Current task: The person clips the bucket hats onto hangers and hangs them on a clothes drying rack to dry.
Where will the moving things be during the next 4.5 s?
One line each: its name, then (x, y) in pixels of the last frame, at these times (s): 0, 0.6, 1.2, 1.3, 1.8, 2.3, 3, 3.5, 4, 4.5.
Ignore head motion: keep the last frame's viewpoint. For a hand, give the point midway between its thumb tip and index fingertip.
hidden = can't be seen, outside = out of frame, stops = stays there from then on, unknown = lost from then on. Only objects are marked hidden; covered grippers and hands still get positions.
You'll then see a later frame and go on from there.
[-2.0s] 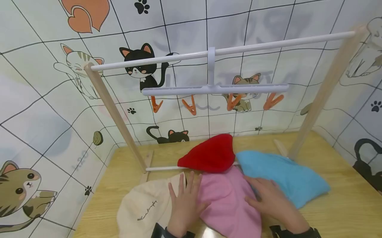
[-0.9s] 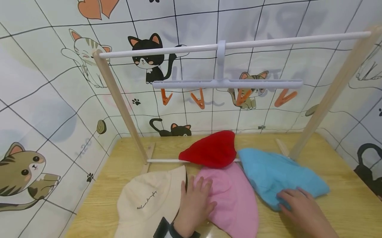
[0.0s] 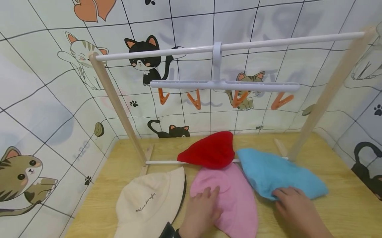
light blue bucket hat: (278, 173) (275, 164) (284, 166) (284, 168) (287, 171) (287, 172) (285, 164) (283, 164) stops
left hand: (222, 199) (229, 204) (231, 203) (231, 204) (230, 204) (232, 205) (236, 192) (238, 169) (246, 156) (255, 135)
right hand: (277, 200) (294, 173) (305, 159) (305, 159) (306, 155) (308, 152) (304, 142) (301, 141) (303, 143) (297, 143)

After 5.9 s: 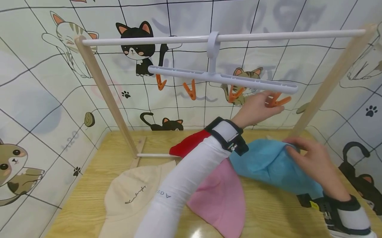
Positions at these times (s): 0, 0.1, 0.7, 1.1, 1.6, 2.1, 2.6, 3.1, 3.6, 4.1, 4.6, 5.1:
light blue bucket hat: (273, 165) (272, 164) (272, 166) (272, 171) (270, 171) (267, 160) (266, 158) (266, 152) (267, 150) (267, 148) (268, 144) (270, 143)
left hand: (284, 103) (285, 101) (290, 95) (290, 96) (289, 93) (286, 91) (283, 93) (283, 96) (283, 98) (280, 98) (279, 95) (281, 95)
right hand: (289, 144) (288, 145) (286, 146) (287, 150) (286, 150) (279, 139) (279, 134) (279, 126) (280, 123) (280, 121) (280, 114) (282, 110)

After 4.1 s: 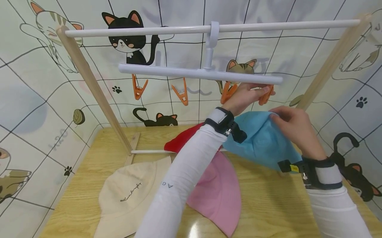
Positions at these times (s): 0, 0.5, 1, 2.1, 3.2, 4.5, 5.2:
light blue bucket hat: (261, 139) (263, 135) (264, 135) (261, 134) (254, 139) (251, 136) (245, 134)
lavender hanger with orange clips: (207, 73) (209, 74) (210, 74) (209, 71) (208, 67) stops
left hand: (274, 90) (273, 86) (275, 87) (275, 89) (268, 90) (261, 92) (246, 98)
right hand: (274, 112) (274, 106) (276, 102) (271, 105) (271, 114) (261, 144) (254, 149)

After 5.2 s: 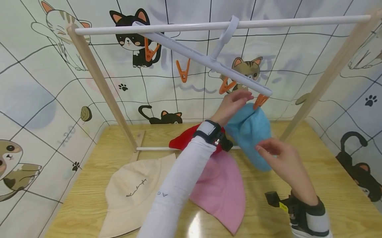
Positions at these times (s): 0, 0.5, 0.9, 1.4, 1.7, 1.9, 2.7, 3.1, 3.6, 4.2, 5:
pink bucket hat: (218, 188) (218, 188) (218, 188) (218, 188) (218, 188) (218, 188) (218, 188) (218, 188) (218, 188) (218, 179) (227, 182)
left hand: (252, 96) (239, 105) (232, 111) (227, 119) (223, 125) (223, 126) (220, 133) (218, 135) (215, 140) stops
right hand: (260, 147) (255, 150) (250, 153) (241, 158) (232, 165) (230, 168) (214, 176) (199, 186) (193, 192) (194, 196) (203, 193)

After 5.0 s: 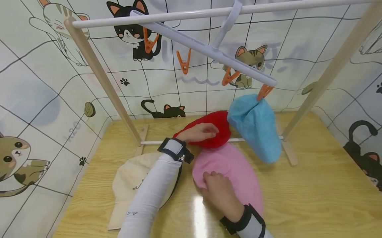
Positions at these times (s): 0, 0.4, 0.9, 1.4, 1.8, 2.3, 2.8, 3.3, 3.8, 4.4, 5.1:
pink bucket hat: (230, 176) (237, 167) (239, 161) (238, 157) (249, 155) (255, 155) (259, 155) (260, 154) (259, 152) (255, 146) (250, 138)
left hand: (219, 134) (217, 133) (217, 133) (216, 133) (216, 134) (215, 133) (216, 130) (216, 129) (217, 124) (220, 118) (221, 102)
right hand: (207, 186) (220, 174) (231, 166) (243, 158) (253, 149) (263, 143) (269, 139) (274, 134) (276, 130) (275, 124) (271, 117)

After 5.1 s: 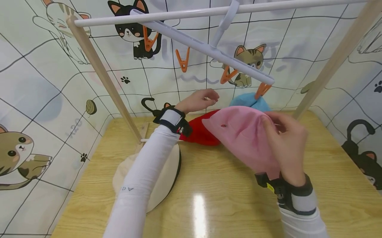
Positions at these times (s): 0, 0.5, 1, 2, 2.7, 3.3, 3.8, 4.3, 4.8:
pink bucket hat: (246, 135) (240, 128) (237, 122) (239, 122) (239, 123) (238, 123) (237, 123) (236, 120) (237, 117)
lavender hanger with orange clips: (211, 52) (211, 52) (212, 52) (217, 54) (219, 54) (219, 53) (219, 53) (221, 55) (223, 55)
left hand: (220, 100) (221, 87) (228, 72) (241, 74) (244, 73) (245, 73) (245, 74) stops
right hand: (267, 115) (259, 107) (255, 99) (257, 99) (256, 100) (254, 101) (253, 100) (252, 97) (255, 92)

